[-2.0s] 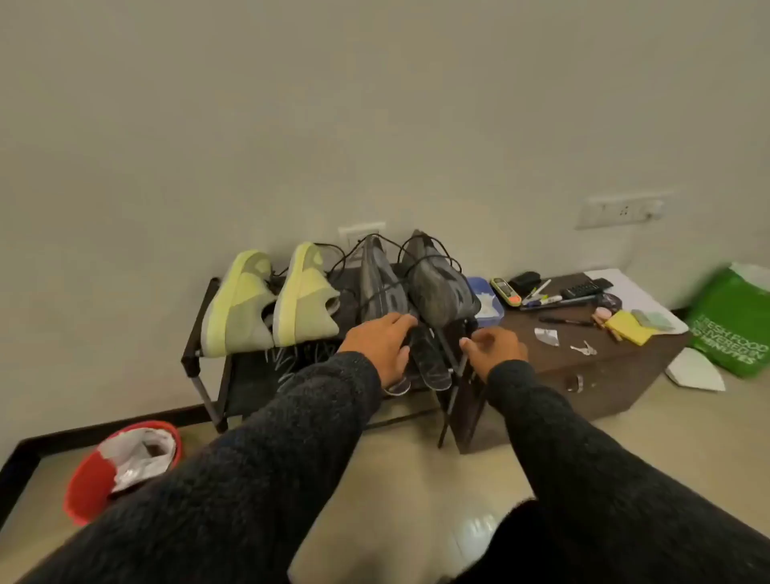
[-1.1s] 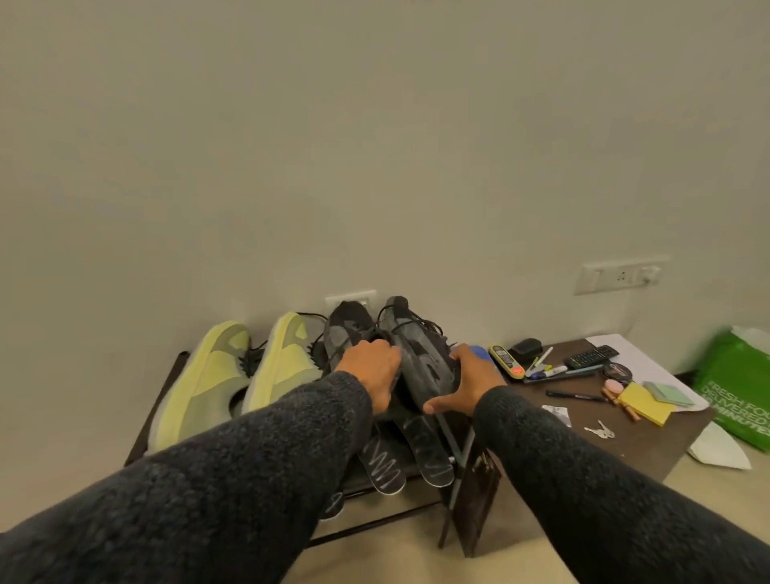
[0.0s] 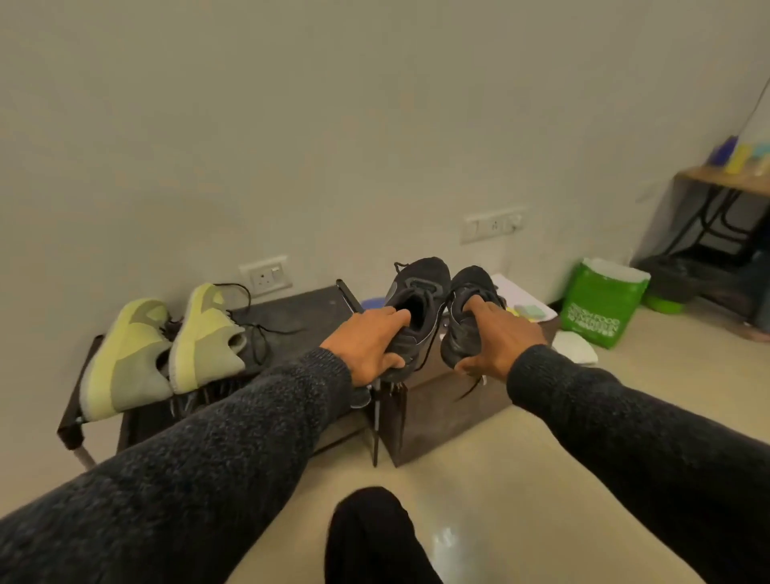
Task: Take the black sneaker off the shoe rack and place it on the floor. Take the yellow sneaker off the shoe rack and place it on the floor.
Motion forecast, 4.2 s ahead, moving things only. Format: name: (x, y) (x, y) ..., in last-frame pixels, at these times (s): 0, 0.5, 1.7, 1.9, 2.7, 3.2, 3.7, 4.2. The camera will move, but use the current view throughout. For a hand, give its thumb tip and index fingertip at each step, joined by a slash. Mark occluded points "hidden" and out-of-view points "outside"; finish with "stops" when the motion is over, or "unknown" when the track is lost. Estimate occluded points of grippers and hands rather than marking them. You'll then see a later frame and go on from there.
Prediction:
black sneaker: (415, 313) (439, 470) (435, 520) (437, 517) (442, 539) stops
black sneaker: (469, 313) (497, 446) (473, 501) (473, 507) (465, 547) hidden hidden hidden
yellow sneaker: (125, 361) (125, 361) (125, 361) (125, 361) (125, 361) (125, 361) (132, 352) (39, 370)
yellow sneaker: (206, 341) (206, 341) (206, 341) (206, 341) (206, 341) (206, 341) (202, 338) (140, 340)
left hand: (406, 361)/(403, 336) (451, 470)/(447, 445) (467, 555)/(454, 526) (464, 552)/(458, 532) (328, 411)/(323, 401) (190, 372)/(186, 364) (138, 420)/(168, 348) (34, 419)/(22, 400)
right hand: (455, 371)/(468, 316) (484, 474)/(488, 434) (475, 554)/(480, 543) (476, 559)/(484, 552) (387, 424)/(391, 430) (218, 382)/(244, 362) (197, 378)/(212, 361) (147, 391)/(152, 358)

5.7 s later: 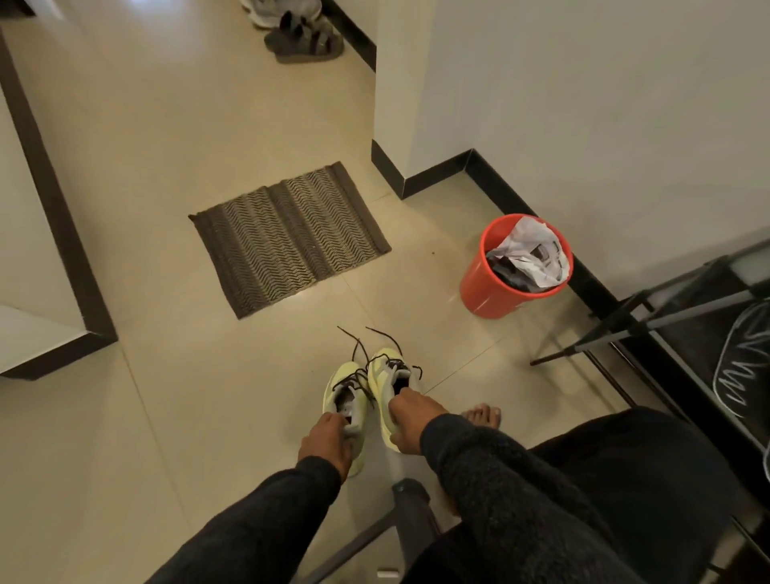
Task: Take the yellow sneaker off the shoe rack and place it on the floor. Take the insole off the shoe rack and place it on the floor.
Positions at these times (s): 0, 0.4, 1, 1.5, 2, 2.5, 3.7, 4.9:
yellow sneaker: (346, 403) (337, 395) (366, 372) stops
yellow sneaker: (391, 388) (383, 382) (425, 410) stops
black insole with faint chalk scribbles: outside outside outside outside outside outside outside (681, 578)
left hand: (351, 432)/(349, 424) (352, 423)/(349, 411) (430, 363)/(430, 347) (698, 367)/(705, 352) outside outside outside outside
right hand: (395, 430)/(399, 406) (382, 428)/(388, 406) (443, 356)/(443, 346) (720, 384)/(711, 386) outside outside unknown

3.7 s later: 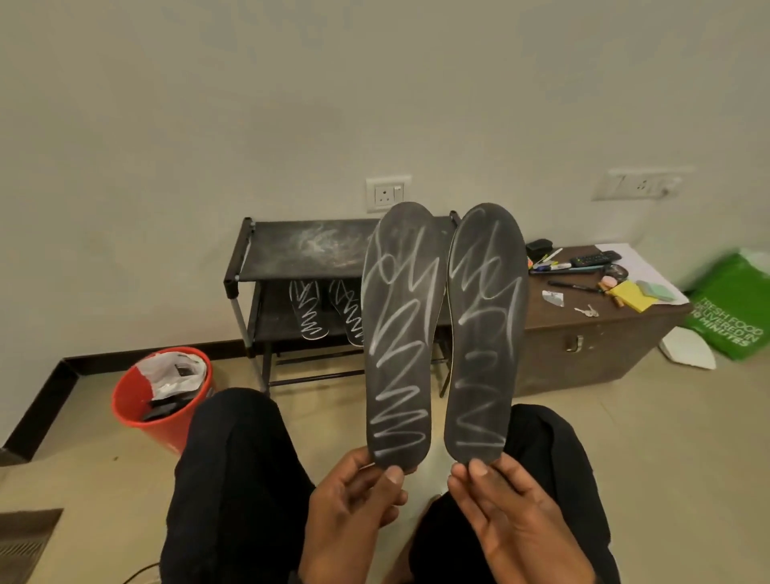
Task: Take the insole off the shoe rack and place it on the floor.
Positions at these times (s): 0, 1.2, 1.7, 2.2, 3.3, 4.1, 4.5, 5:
black insole with bold chalk scribbles: (308, 309) (308, 309) (308, 309) (308, 309) (309, 305) (312, 306) (336, 336) (295, 326)
black insole with bold chalk scribbles: (348, 311) (348, 311) (348, 311) (348, 311) (350, 309) (359, 313) (376, 343) (402, 306)
black insole with faint chalk scribbles: (401, 335) (400, 420) (419, 428) (419, 425) (404, 446) stops
black insole with faint chalk scribbles: (485, 332) (448, 413) (450, 419) (446, 424) (421, 442) stops
left hand: (402, 475)/(399, 456) (408, 445)/(410, 449) (420, 445)/(424, 445) (426, 438)/(424, 447) (315, 324)/(315, 322) (319, 322)/(327, 328) (336, 365)/(346, 367) (302, 430)/(317, 421)
right hand: (469, 483)/(465, 450) (441, 451)/(438, 447) (449, 444)/(447, 438) (443, 453)/(440, 452) (359, 328)/(363, 330) (371, 326)/(371, 328) (385, 377)/(382, 378) (412, 422)/(409, 396)

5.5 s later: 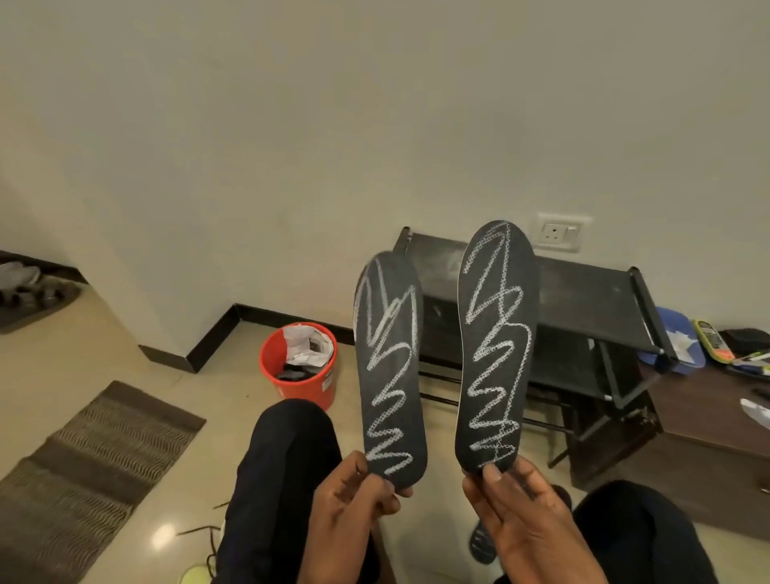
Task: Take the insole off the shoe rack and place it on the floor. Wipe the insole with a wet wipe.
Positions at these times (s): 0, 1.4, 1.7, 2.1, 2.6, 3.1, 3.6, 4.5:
black insole with bold chalk scribbles: (390, 367) hidden (334, 457) (338, 456) (346, 456) (348, 438) stops
black insole with bold chalk scribbles: (496, 347) (390, 465) (387, 471) (386, 467) (384, 470) (387, 496) (387, 496) hidden
right hand: (485, 483)/(485, 452) (385, 466)/(390, 464) (387, 472)/(389, 469) (389, 462)/(396, 470) (385, 447)/(386, 458) (431, 418)/(434, 427) (521, 384)/(520, 389) (715, 405)/(716, 404)

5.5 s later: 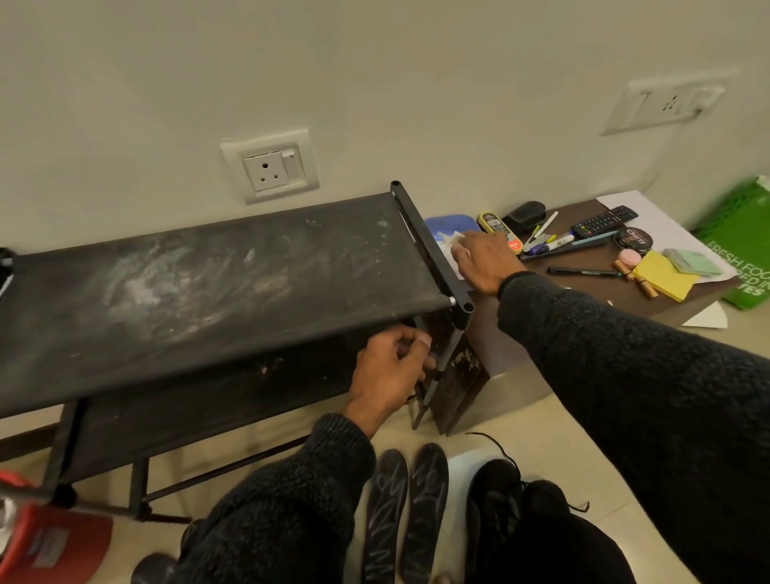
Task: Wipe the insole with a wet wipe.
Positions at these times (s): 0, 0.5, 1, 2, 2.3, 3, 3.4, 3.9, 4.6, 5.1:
white wet wipe: (452, 250) (535, 295) outside outside outside outside outside outside outside outside
left hand: (426, 335)/(431, 337) (408, 393)/(426, 383) outside outside outside outside outside outside outside outside
right hand: (457, 244)/(466, 266) (625, 229)/(567, 271) outside outside outside outside/(441, 578) outside outside outside outside

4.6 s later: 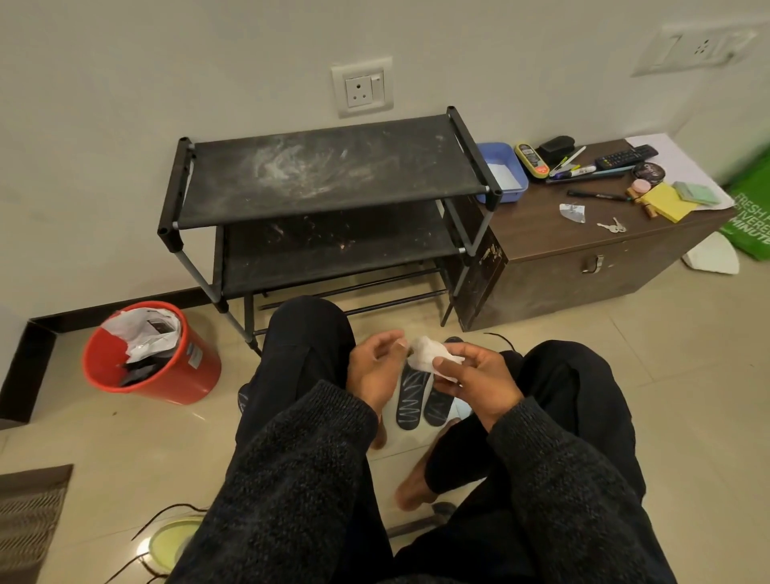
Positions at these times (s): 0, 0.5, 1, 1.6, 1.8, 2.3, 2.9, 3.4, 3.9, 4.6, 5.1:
black insole with faint chalk scribbles: (438, 406) (438, 406) (438, 406) (438, 406) (438, 406) (438, 406) (438, 406) (438, 406) (438, 406) (454, 395) (498, 367)
white wet wipe: (433, 358) (425, 357) (432, 362) (426, 362) (441, 359) (503, 369) (520, 340) (527, 322) (505, 323) (512, 327) (545, 290)
left hand: (401, 339)/(402, 329) (414, 354)/(416, 345) (418, 357)/(417, 351) (415, 339)/(423, 367) (416, 328)/(436, 365) (453, 343)/(467, 371) (483, 326)/(490, 343) (461, 368)/(463, 379) (452, 389)/(429, 391) (472, 389)/(464, 392) (523, 339)/(515, 347)
right hand: (435, 362)/(435, 352) (426, 363)/(434, 348) (439, 364)/(447, 356) (419, 366)/(426, 357) (426, 367)/(438, 357) (501, 378)/(504, 360) (521, 346)/(524, 333) (529, 325)/(522, 314) (507, 324)/(501, 314) (513, 328)/(504, 319) (546, 291)/(537, 284)

